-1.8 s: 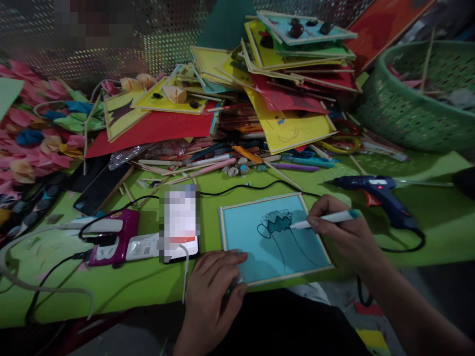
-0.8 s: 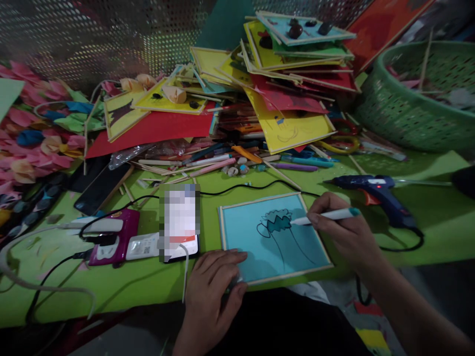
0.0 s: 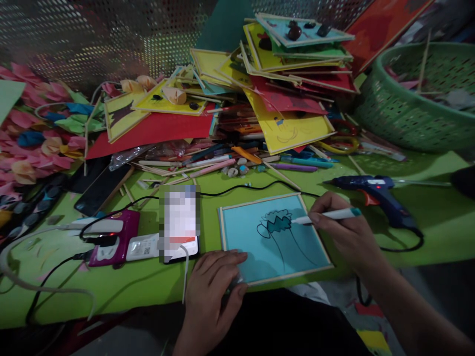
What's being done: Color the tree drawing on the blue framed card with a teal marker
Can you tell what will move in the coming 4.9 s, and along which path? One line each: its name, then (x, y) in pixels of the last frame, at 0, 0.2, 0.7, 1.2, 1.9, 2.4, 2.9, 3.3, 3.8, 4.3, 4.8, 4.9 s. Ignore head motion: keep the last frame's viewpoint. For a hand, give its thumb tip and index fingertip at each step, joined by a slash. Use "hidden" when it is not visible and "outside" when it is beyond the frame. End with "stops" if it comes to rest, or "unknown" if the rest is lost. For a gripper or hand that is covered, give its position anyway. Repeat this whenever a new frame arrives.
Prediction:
white marker with teal end: (327, 216) (327, 216) (325, 215) (322, 215) (322, 216) (329, 211) (327, 212) (326, 215) (330, 225) (314, 243) (378, 241) (408, 230)
blue framed card with tree drawing: (274, 237) (274, 237) (274, 237) (274, 237) (274, 237) (274, 237) (274, 237) (274, 237) (276, 243) (276, 250) stops
left hand: (238, 281)/(242, 280) (238, 281)/(243, 280) (238, 281)/(243, 279) (238, 280)/(242, 279) (238, 279)/(243, 279) (237, 277)/(240, 277) (237, 197)/(236, 181) (243, 207)/(236, 198) (265, 277)/(267, 257) (273, 293)/(269, 266) (264, 285)/(265, 262) (265, 284)/(266, 261)
right hand: (308, 212)/(314, 219) (307, 211)/(313, 218) (307, 211)/(313, 217) (303, 212)/(310, 218) (305, 213)/(310, 219) (315, 210)/(315, 206) (320, 209)/(311, 207) (319, 212)/(310, 209) (320, 221)/(313, 217) (302, 244)/(304, 235) (363, 240)/(344, 227) (378, 234)/(367, 221)

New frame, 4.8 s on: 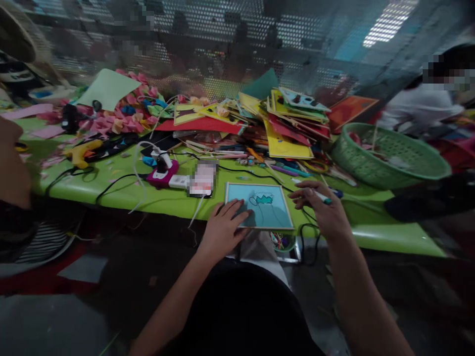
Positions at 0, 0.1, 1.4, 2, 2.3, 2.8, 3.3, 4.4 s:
white marker with teal end: (314, 192) (333, 195) (372, 213) (278, 196) (281, 196) (277, 199) (274, 199) (272, 200)
dark blue glue gun: (335, 193) (335, 193) (326, 183) (322, 184) stops
right hand: (306, 188)/(301, 188) (318, 196)/(316, 193) (359, 208)/(354, 203) (272, 193)/(269, 192) (276, 192)/(278, 193) (269, 197)/(273, 197) (266, 196)/(271, 199) (263, 198)/(267, 200)

